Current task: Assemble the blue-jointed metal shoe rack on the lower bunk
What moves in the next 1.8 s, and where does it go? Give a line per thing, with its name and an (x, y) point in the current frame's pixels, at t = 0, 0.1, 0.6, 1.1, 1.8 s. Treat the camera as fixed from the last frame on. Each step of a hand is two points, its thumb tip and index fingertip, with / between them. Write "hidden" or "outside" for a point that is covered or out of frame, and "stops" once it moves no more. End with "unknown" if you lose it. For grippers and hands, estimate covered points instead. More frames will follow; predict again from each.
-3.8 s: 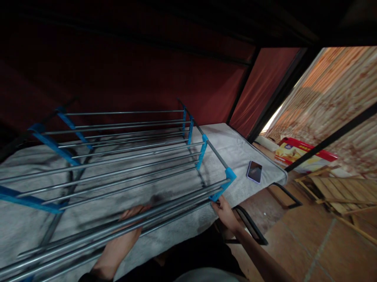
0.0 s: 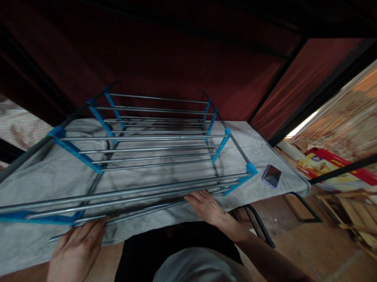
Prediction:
right hand: (193, 204)/(184, 199) (196, 204)/(186, 200) (189, 205)/(180, 201) (191, 204)/(182, 199) (168, 211)/(161, 202)

